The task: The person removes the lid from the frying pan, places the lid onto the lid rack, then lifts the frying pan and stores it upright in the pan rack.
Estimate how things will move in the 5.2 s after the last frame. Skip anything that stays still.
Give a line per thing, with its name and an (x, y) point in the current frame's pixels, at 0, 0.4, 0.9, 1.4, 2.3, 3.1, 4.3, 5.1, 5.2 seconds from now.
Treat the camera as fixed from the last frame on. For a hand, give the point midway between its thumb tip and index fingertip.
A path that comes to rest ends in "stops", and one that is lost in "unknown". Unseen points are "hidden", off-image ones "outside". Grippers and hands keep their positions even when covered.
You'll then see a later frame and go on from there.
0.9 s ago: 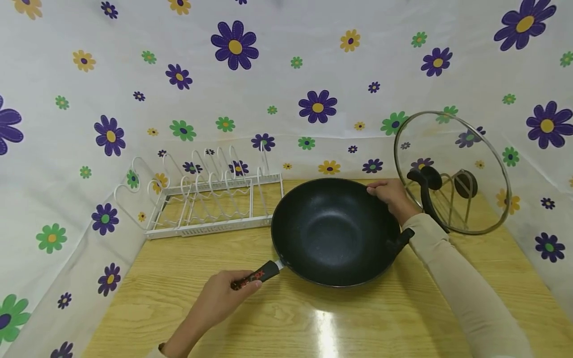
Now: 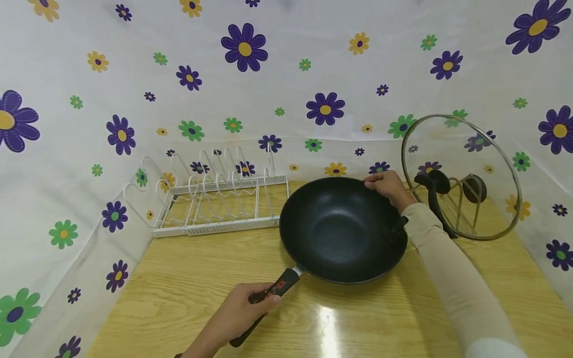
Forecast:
black frying pan: (342, 232) (343, 229) (344, 225) (344, 223) (345, 220) (350, 218) stops
left hand: (272, 284) (280, 289) (290, 290) (303, 293) (329, 297) (327, 275) (346, 272) stops
right hand: (352, 182) (347, 179) (343, 175) (341, 173) (341, 170) (343, 159) (356, 256) (358, 300) (350, 305)

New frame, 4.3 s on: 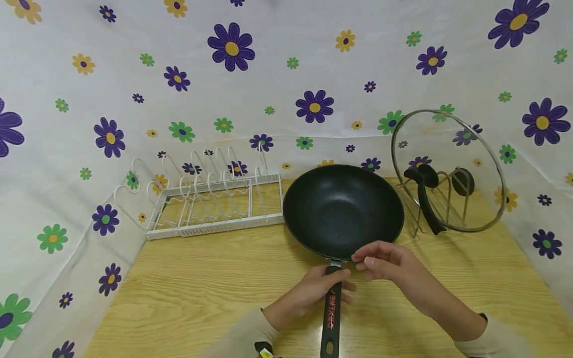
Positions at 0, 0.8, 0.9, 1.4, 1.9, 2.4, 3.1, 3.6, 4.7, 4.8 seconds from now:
right hand: (346, 252) (350, 295) (342, 301) (314, 307) (313, 295) (313, 293) (313, 298) (316, 301) (317, 307) (317, 306)

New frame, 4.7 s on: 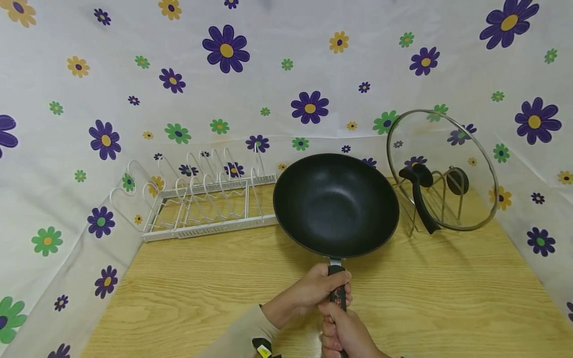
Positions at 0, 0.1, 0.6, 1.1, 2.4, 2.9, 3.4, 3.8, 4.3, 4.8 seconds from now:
black frying pan: (336, 208) (336, 207) (334, 197) (329, 189) (295, 162) (280, 145) (260, 132) (245, 121) (232, 117) (222, 113)
left hand: (337, 276) (337, 275) (337, 270) (335, 266) (310, 242) (299, 232) (286, 221) (276, 214) (265, 211) (257, 205)
right hand: (313, 307) (313, 306) (315, 304) (312, 299) (288, 282) (278, 272) (267, 262) (259, 255) (250, 252) (244, 247)

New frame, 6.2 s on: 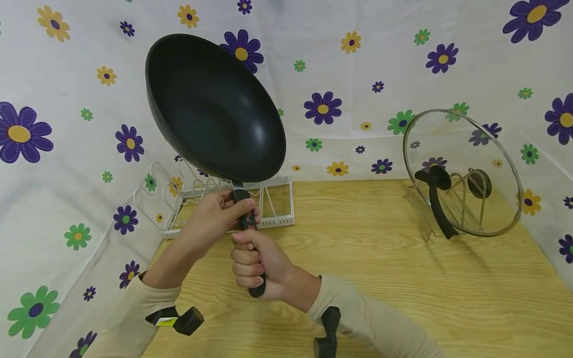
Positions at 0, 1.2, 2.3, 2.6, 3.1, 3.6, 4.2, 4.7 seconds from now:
black frying pan: (217, 112) (206, 114) (217, 119) (220, 122) (225, 126) (228, 129) (232, 131) (235, 132)
left hand: (248, 202) (234, 206) (231, 208) (231, 209) (234, 209) (235, 210) (239, 210) (241, 209)
right hand: (240, 239) (225, 242) (222, 241) (221, 242) (224, 240) (226, 239) (230, 237) (233, 235)

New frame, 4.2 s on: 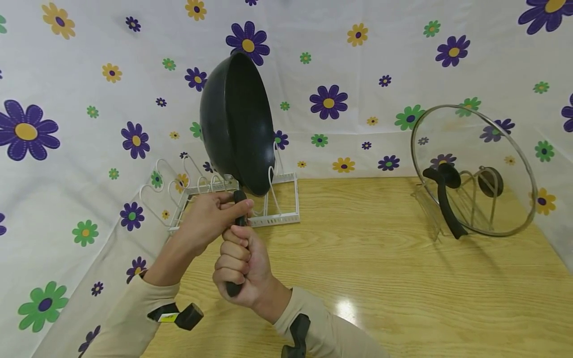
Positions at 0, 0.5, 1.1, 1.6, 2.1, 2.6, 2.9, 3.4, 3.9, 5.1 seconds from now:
black frying pan: (237, 127) (239, 129) (241, 131) (243, 132) (245, 134) (247, 136) (247, 137) (248, 138) (250, 141) (252, 145)
left hand: (244, 207) (246, 206) (248, 206) (249, 206) (248, 207) (248, 209) (248, 208) (249, 207) (252, 208) (257, 212)

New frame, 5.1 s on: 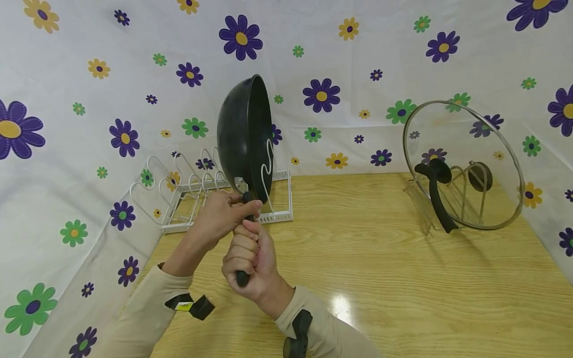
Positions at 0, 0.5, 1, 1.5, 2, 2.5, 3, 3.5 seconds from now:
black frying pan: (245, 141) (247, 143) (248, 145) (249, 148) (250, 151) (250, 154) (251, 158) (251, 159)
left hand: (251, 208) (251, 211) (254, 212) (256, 212) (256, 215) stops

